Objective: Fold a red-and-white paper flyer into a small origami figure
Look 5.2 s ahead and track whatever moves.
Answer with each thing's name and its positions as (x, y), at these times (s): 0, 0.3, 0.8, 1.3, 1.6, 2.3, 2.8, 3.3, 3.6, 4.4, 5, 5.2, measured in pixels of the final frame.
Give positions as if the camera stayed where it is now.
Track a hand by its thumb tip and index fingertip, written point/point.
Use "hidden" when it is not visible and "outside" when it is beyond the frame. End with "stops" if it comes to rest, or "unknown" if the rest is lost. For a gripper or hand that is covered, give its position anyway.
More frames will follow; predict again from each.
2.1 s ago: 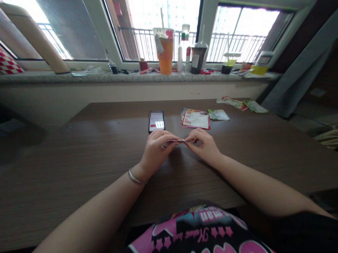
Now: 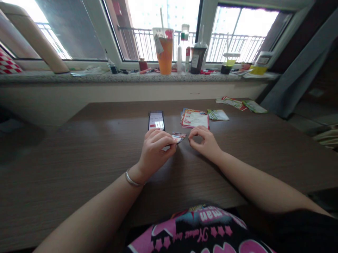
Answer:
folded red-and-white paper flyer: (178, 138) (180, 140) (180, 139) (180, 139) (180, 138) (180, 136) (181, 138) (183, 131) (182, 128) (180, 131) stops
left hand: (175, 143)/(175, 146) (177, 145)/(177, 147) (179, 145)/(179, 147) (177, 145)/(178, 147) (177, 145)/(178, 147) (173, 140)/(173, 139) (175, 142)/(176, 139) (175, 144)/(168, 125) (175, 143)/(163, 123) (173, 138)/(172, 135) stops
right hand: (191, 140)/(190, 141) (186, 144)/(186, 144) (186, 144)/(185, 146) (188, 142)/(187, 144) (189, 142)/(188, 143) (191, 139)/(190, 140) (188, 141)/(186, 141) (192, 132)/(194, 132) (192, 131)/(195, 131) (187, 137)/(191, 136) stops

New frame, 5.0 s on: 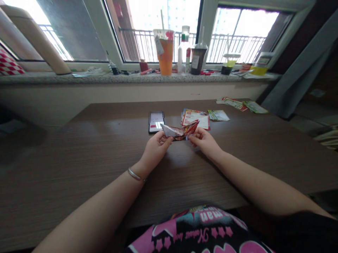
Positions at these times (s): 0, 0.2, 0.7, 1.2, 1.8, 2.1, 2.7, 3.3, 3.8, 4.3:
folded red-and-white paper flyer: (180, 132) (179, 132) (179, 133) (180, 136) (179, 136) (179, 137) (179, 138) (180, 141) (180, 144) (180, 144)
left hand: (174, 138)/(173, 137) (174, 137)/(174, 135) (177, 138)/(176, 137) (177, 142)/(177, 143) (180, 146)/(179, 141) (181, 147)/(179, 141) (182, 147)/(180, 144) (179, 141)/(176, 140) stops
right hand: (187, 137)/(191, 137) (186, 138)/(189, 136) (186, 135)/(189, 136) (183, 139)/(186, 139) (180, 144)/(184, 141) (179, 148)/(183, 142) (178, 150)/(181, 143) (181, 142)/(185, 143) stops

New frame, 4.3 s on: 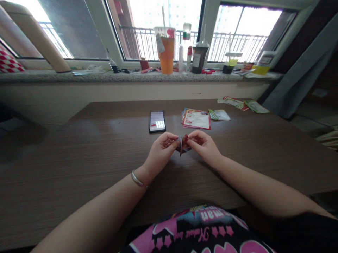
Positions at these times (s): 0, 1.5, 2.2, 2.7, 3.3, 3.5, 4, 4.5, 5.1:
folded red-and-white paper flyer: (182, 144) (183, 149) (183, 151) (181, 153) (180, 153) (182, 152) (182, 153) (182, 150) (181, 146)
left hand: (182, 142)/(177, 141) (182, 146)/(181, 147) (181, 147)/(182, 151) (182, 144)/(181, 145) (183, 143)/(181, 144) (185, 146)/(184, 142) (182, 148)/(183, 141) (179, 147)/(182, 142) (177, 147)/(181, 140)
right hand: (186, 142)/(188, 140) (185, 147)/(186, 145) (186, 150)/(185, 150) (182, 148)/(184, 146) (181, 146)/(185, 143) (183, 143)/(187, 140) (181, 143)/(185, 140) (183, 143)/(181, 141) (179, 149)/(179, 139)

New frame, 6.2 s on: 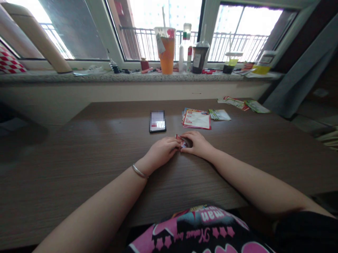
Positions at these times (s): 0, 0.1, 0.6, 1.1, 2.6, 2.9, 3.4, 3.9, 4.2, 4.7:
left hand: (178, 150)/(183, 148) (177, 150)/(185, 146) (178, 156)/(182, 143) (177, 158)/(179, 143) (175, 145)/(175, 144) (176, 146)/(176, 145) (176, 145)/(175, 146) (173, 145)/(173, 145) stops
right hand: (181, 151)/(180, 138) (181, 151)/(181, 140) (183, 149)/(181, 149) (180, 147)/(176, 144) (181, 146)/(180, 143) (183, 147)/(182, 145) (186, 145)/(185, 145) (187, 144)/(188, 145) (187, 144)/(189, 144) (190, 144)/(189, 145)

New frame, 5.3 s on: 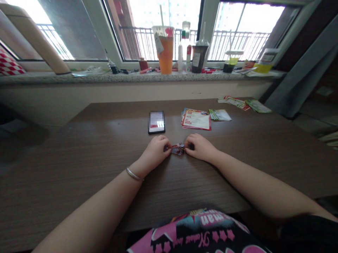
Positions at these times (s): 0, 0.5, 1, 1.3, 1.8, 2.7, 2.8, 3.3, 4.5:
right hand: (186, 149)/(186, 149) (183, 149)/(185, 150) (184, 148)/(185, 147) (183, 146)/(186, 145) (183, 144)/(182, 142) (185, 143)/(184, 143) stops

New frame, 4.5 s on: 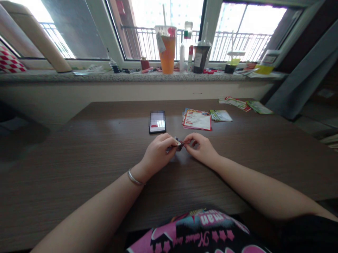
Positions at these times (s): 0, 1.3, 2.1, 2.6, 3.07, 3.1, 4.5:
folded red-and-white paper flyer: (179, 144) (180, 143) (180, 150) (178, 152) (183, 151) (183, 150) (179, 143)
left hand: (176, 147)/(178, 148) (179, 146)/(180, 147) (177, 143)/(178, 143) (175, 142)/(173, 141) (178, 150)/(181, 147) (178, 150)/(181, 148) (179, 147)/(178, 136)
right hand: (185, 146)/(185, 145) (184, 147)/(181, 147) (182, 146)/(186, 147) (179, 150)/(184, 142) (183, 146)/(185, 144) stops

